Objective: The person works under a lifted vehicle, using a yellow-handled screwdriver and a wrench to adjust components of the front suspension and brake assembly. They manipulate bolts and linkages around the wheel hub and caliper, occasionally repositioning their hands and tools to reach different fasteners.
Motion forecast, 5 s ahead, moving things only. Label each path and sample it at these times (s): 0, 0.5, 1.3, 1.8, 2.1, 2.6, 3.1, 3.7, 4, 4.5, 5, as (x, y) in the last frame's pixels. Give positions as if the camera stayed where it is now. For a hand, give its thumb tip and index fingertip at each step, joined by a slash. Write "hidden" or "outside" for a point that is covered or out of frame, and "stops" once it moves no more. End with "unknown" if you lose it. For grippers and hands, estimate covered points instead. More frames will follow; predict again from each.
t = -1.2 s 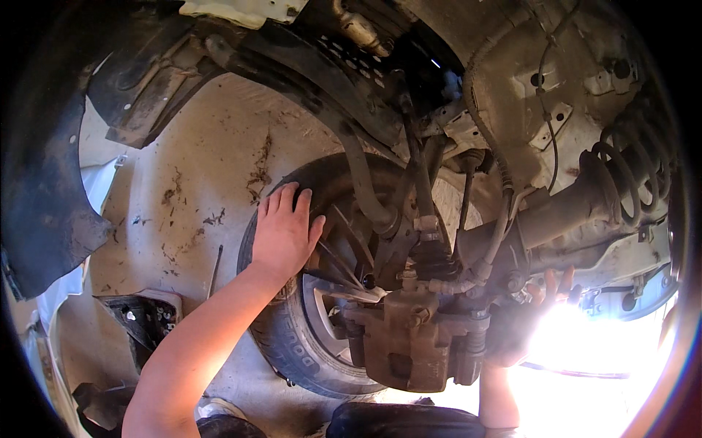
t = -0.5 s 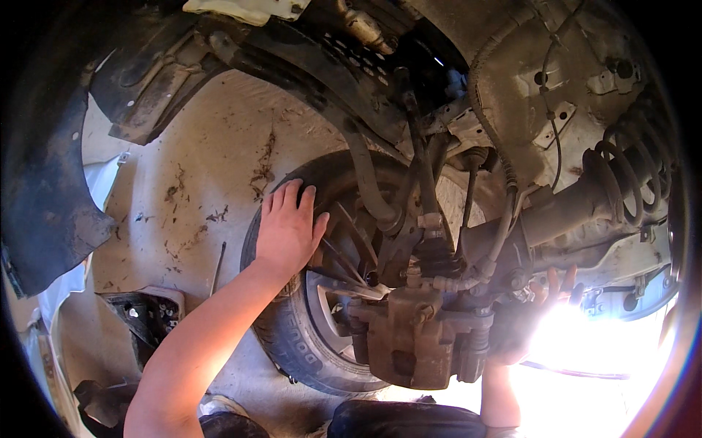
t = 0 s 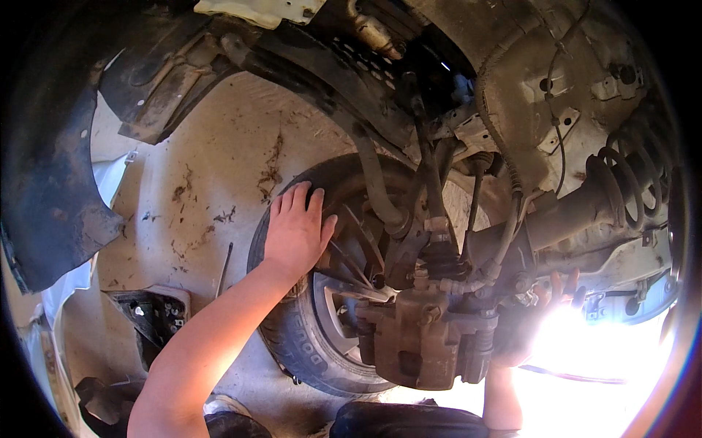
brake caliper and hub assembly: (419, 334) (419, 334) (426, 342) (428, 348) (423, 342) (424, 336) (423, 335) (419, 333) (418, 329) (415, 322) (417, 329)
left hand: (331, 217)/(318, 189) (332, 221)/(319, 188) (389, 349)/(372, 314) (376, 327)/(364, 313) (365, 303)/(359, 301) (364, 305)/(354, 297) (369, 303)/(359, 297) (363, 301)/(352, 295) (362, 300)/(352, 292) (363, 293)/(350, 285) (356, 278)/(347, 277)
right hand: (559, 323)/(578, 283) (552, 324)/(580, 282) (556, 315)/(581, 288) (569, 330)/(576, 288) (574, 315)/(582, 284) (561, 320)/(580, 279) (558, 318)/(578, 278) (550, 328)/(574, 280) (546, 328)/(573, 280) (545, 328)/(570, 277) (551, 323)/(575, 274)

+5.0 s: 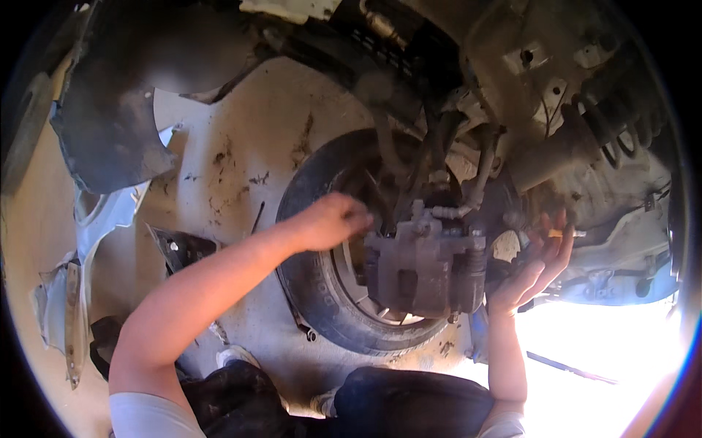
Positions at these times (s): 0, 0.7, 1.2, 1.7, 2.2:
cigarette: (566, 233) (566, 236) (568, 237) (560, 225) (545, 218)
brake caliper and hub assembly: (421, 269) (424, 270) (425, 273) (428, 258) (454, 280)
left hand: (369, 222)/(362, 225) (376, 231)/(372, 231) (380, 237)/(370, 236) (366, 201)/(362, 195) (449, 212)/(435, 205)
right hand: (545, 262)/(570, 224) (555, 260)/(579, 225) (552, 262)/(577, 227) (520, 243)/(557, 213) (501, 249)/(548, 217)

